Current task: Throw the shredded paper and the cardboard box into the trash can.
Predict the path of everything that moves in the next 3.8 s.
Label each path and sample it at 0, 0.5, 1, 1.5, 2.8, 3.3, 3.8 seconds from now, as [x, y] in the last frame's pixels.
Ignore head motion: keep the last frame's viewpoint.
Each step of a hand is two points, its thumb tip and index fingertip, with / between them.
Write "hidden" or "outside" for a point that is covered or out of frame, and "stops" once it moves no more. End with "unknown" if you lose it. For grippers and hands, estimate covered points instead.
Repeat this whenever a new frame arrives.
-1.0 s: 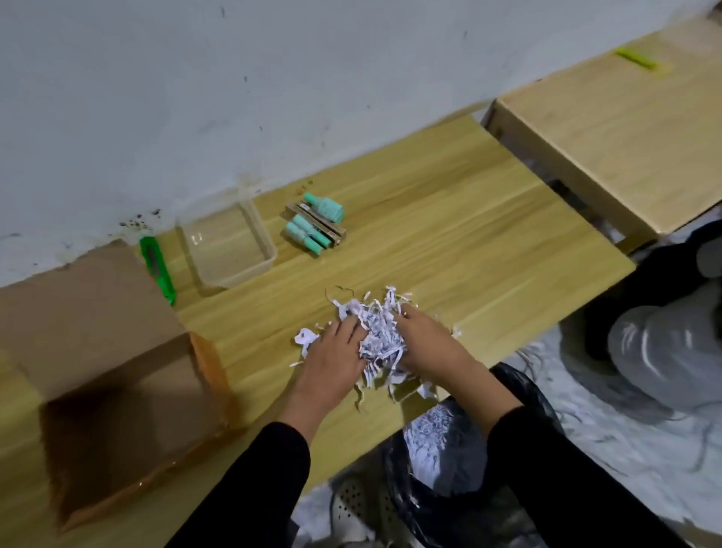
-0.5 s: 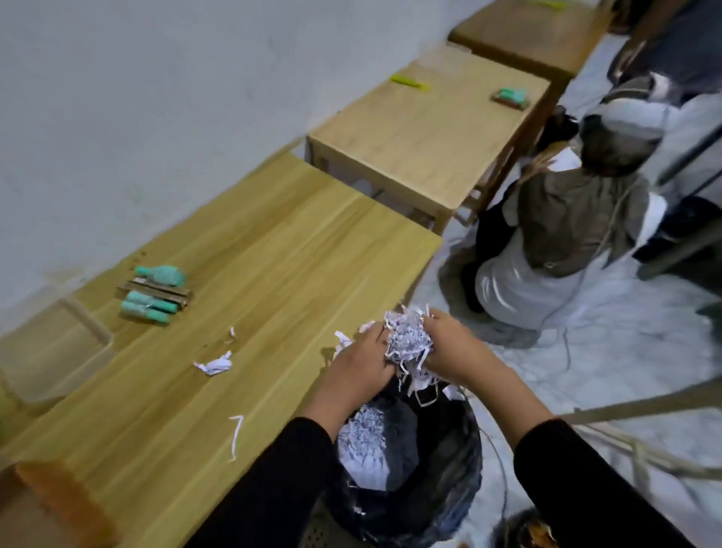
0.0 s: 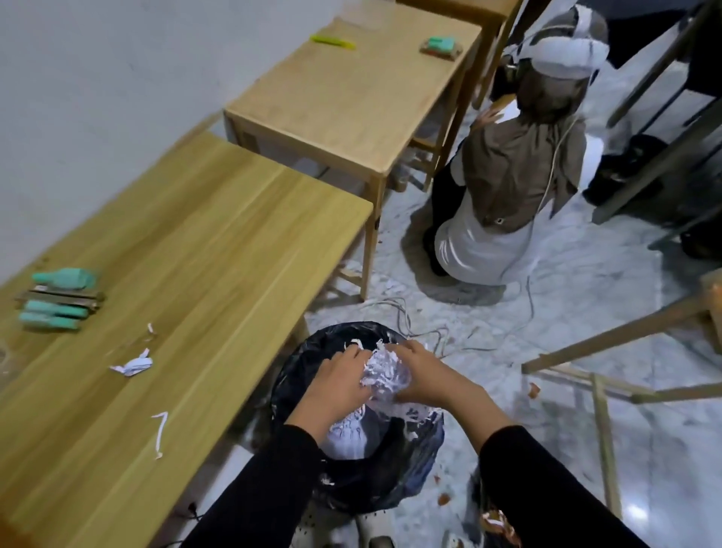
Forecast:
bunch of white shredded paper: [381, 371] [330, 430] [330, 430] [330, 430] [330, 430] hidden hidden
small white paper scrap: [135, 365] [135, 365] [135, 365] [121, 380] hidden hidden hidden
left hand: [371, 382]/[372, 347] [224, 339]/[225, 326] [101, 451]/[79, 437] [100, 451]/[74, 432] outside outside outside
right hand: [390, 398]/[384, 340] [288, 345]/[279, 315] [127, 435]/[133, 362] [98, 395]/[104, 379] [136, 374]/[138, 341] outside [56, 461]/[24, 407]

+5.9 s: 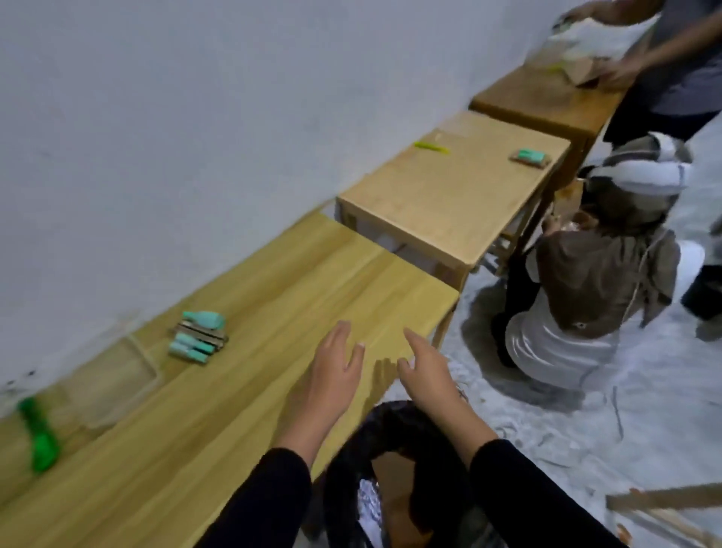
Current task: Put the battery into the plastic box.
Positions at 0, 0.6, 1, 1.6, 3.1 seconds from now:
bundle of teal batteries with cardboard: [199, 336] [199, 336] [204, 333] [168, 317] [121, 367]
left hand: [359, 338]/[347, 316] [116, 391]/[85, 379] [114, 391]/[91, 377] [119, 387]/[91, 374] [124, 397]/[107, 379]
right hand: [399, 355]/[404, 325] [208, 348]/[220, 312] [202, 357]/[218, 307] [167, 342]/[187, 291] [131, 387]/[145, 337]

